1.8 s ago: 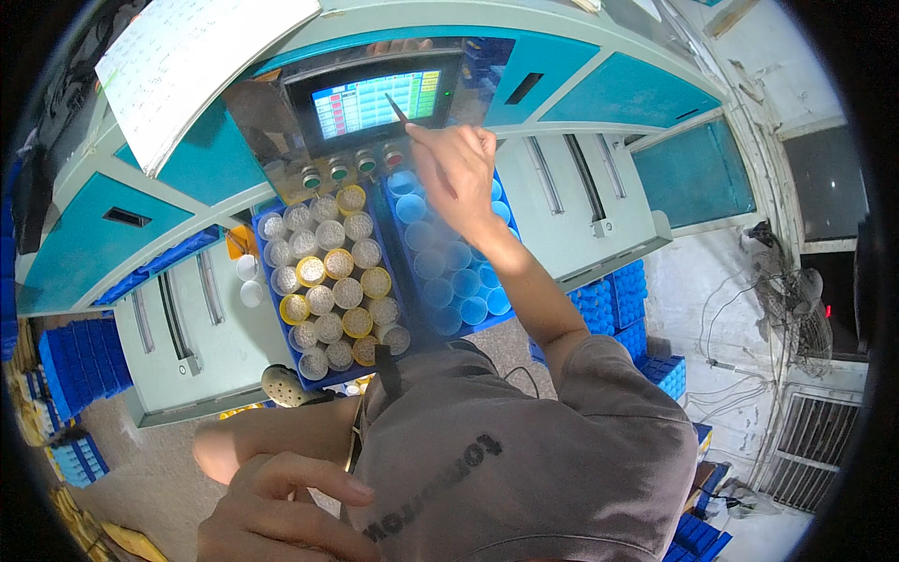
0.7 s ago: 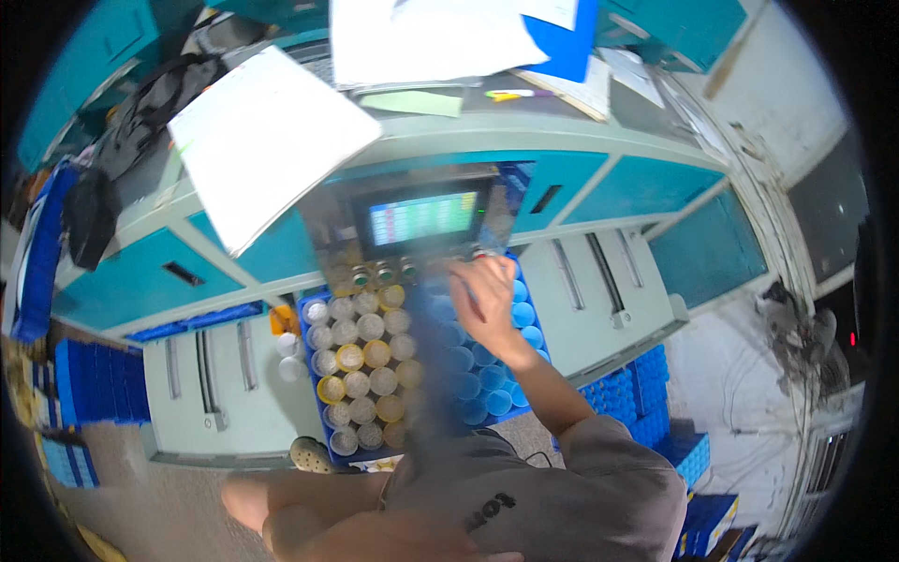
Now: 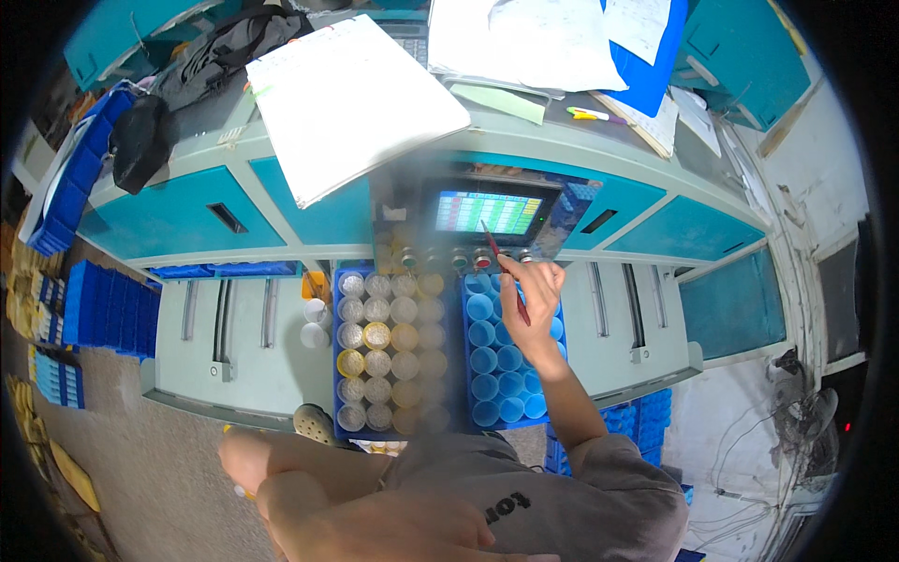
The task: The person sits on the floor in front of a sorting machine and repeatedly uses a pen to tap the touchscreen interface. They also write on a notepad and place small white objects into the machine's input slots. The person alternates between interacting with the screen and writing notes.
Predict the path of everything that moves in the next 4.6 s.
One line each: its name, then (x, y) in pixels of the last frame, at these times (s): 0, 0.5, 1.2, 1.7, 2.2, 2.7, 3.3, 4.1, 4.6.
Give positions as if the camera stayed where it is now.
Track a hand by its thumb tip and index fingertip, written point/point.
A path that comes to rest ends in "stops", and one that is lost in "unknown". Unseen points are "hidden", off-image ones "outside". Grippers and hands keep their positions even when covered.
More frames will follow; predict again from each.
dark red stylus pen: (506, 270) (503, 270) (499, 258) (500, 262) (497, 266) (510, 254) (504, 249) (515, 266) (528, 256)
left hand: outside outside/(520, 559) outside outside outside outside stops
right hand: (505, 276)/(502, 259) (504, 276)/(500, 260) (496, 271)/(498, 254) (498, 270)/(499, 255) (498, 271)/(497, 259) (512, 268)/(513, 255) (509, 264)/(506, 250) (513, 273)/(515, 260) (529, 267)/(527, 253)

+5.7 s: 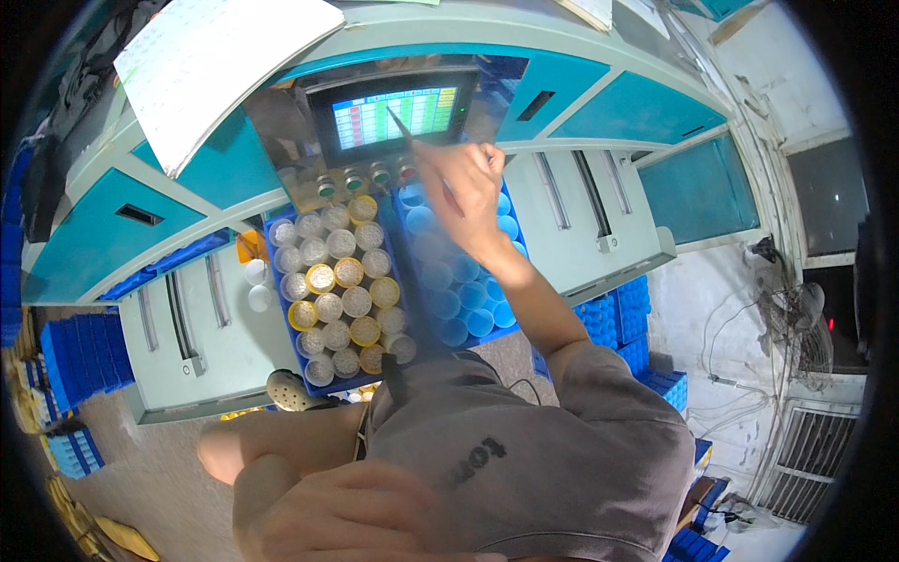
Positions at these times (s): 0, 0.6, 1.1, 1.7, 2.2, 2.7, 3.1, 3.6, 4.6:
dark red stylus pen: (416, 146) (421, 149) (413, 146) (417, 146) (431, 150) (467, 149) (448, 156) (446, 148) (436, 142)
left hand: outside outside outside/(423, 550) outside outside outside outside outside outside
right hand: (421, 165)/(419, 146) (428, 165)/(419, 148) (421, 165)/(419, 148) (425, 163)/(422, 147) (435, 165)/(433, 150) (463, 155)/(463, 140) (452, 162)/(445, 148) (453, 159)/(445, 145) (441, 157)/(433, 138)

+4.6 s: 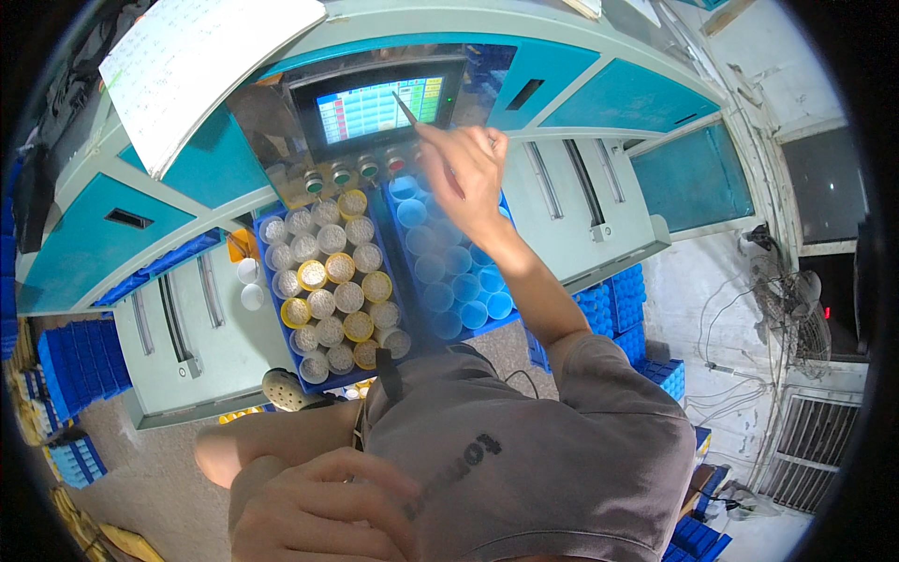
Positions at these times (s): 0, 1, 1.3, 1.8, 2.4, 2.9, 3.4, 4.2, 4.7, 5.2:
dark red stylus pen: (423, 133) (394, 147) (423, 163) hidden hidden hidden hidden hidden hidden hidden
white and yellow ballpoint pen: hidden hidden hidden outside outside outside (173, 70) (165, 78) (170, 74) (193, 47)
left hand: outside outside outside outside/(458, 554) (387, 558)/(411, 507) (138, 169)/(152, 163) (162, 130)/(203, 118) (177, 124)/(210, 115) stops
right hand: (428, 148)/(419, 129) (403, 160)/(398, 148) (423, 163)/(421, 156) unknown

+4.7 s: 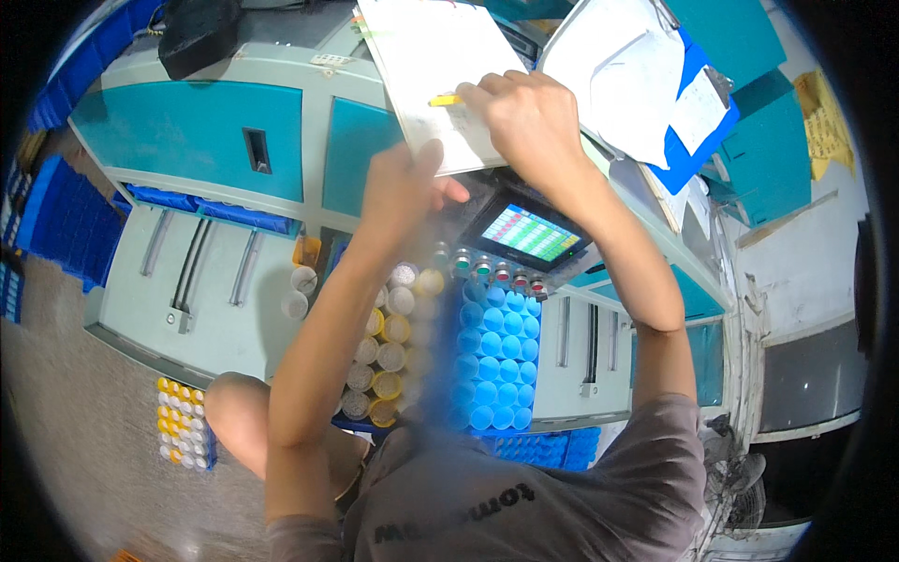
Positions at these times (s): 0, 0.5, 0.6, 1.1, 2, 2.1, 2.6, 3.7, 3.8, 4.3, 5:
white and yellow ballpoint pen: (465, 100) (510, 108) (548, 97) (494, 71) (500, 72) (499, 72) (501, 72) (649, 197) stops
left hand: (439, 138)/(452, 158) (437, 137)/(452, 155) (437, 136)/(452, 153) (438, 139)/(452, 157) (437, 142)/(450, 155) (437, 141)/(450, 155) (437, 140)/(449, 155) (306, 284)/(294, 268) (266, 312)/(254, 293) (286, 309)/(273, 289) (288, 308)/(276, 286)
right hand: (482, 111)/(479, 97) (503, 88)/(480, 106) (525, 67)/(488, 87) (451, 74)/(452, 85) stops

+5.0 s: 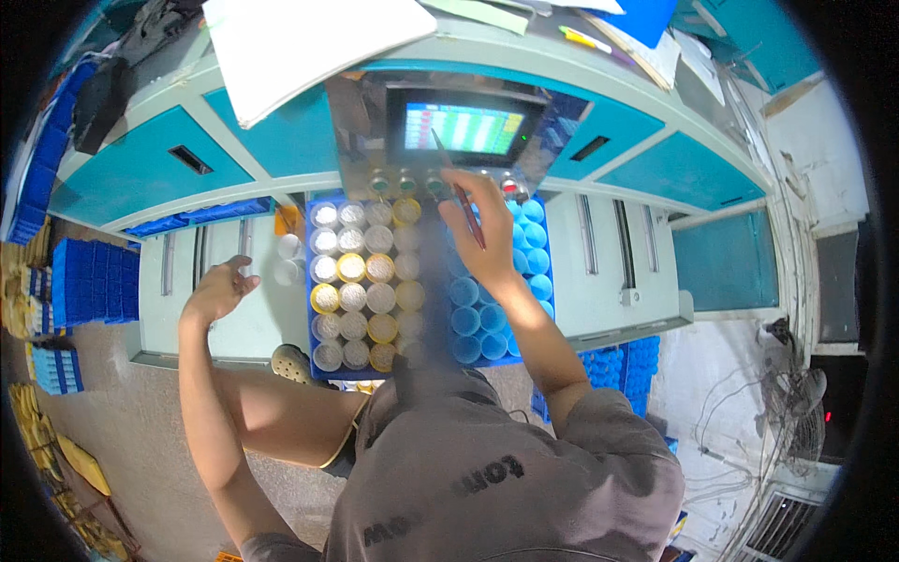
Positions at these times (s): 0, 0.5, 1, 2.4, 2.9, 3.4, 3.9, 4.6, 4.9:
right hand: (441, 207)/(448, 176) (447, 199)/(446, 171) (451, 201)/(451, 173) (460, 188)/(458, 164) (464, 186)/(464, 160) (464, 187)/(464, 163) (461, 186)/(463, 162) (464, 189)/(466, 165) (454, 190)/(458, 166)

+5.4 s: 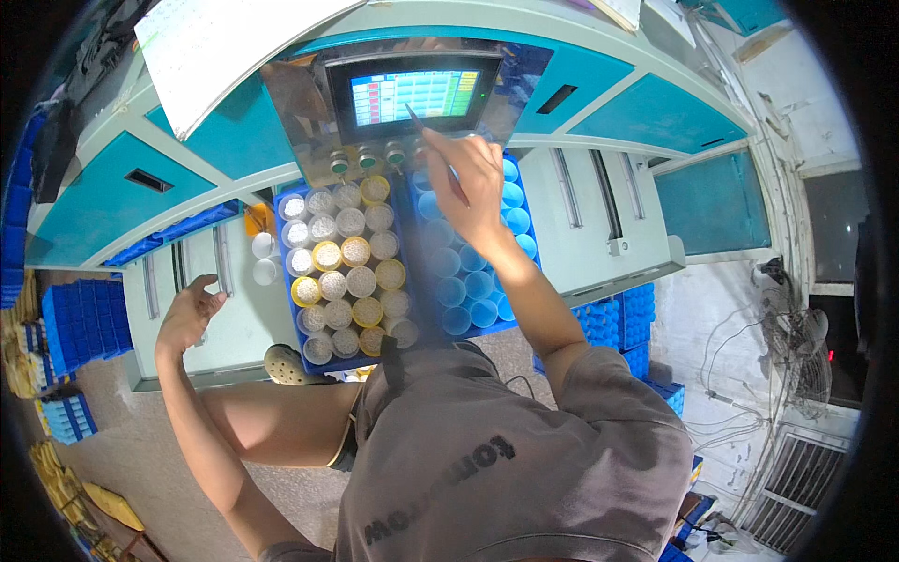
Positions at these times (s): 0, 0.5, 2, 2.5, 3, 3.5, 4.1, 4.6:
dark red stylus pen: (434, 148) (433, 127) (439, 140) (458, 139) (456, 128) (476, 158) (420, 149) (435, 143)
right hand: (434, 155)/(430, 134) (437, 143)/(430, 118) (441, 152)/(438, 130) (458, 150)/(454, 128) (458, 141)/(455, 120) (470, 159)/(471, 144) (422, 163)/(418, 140) (438, 154)/(432, 132)

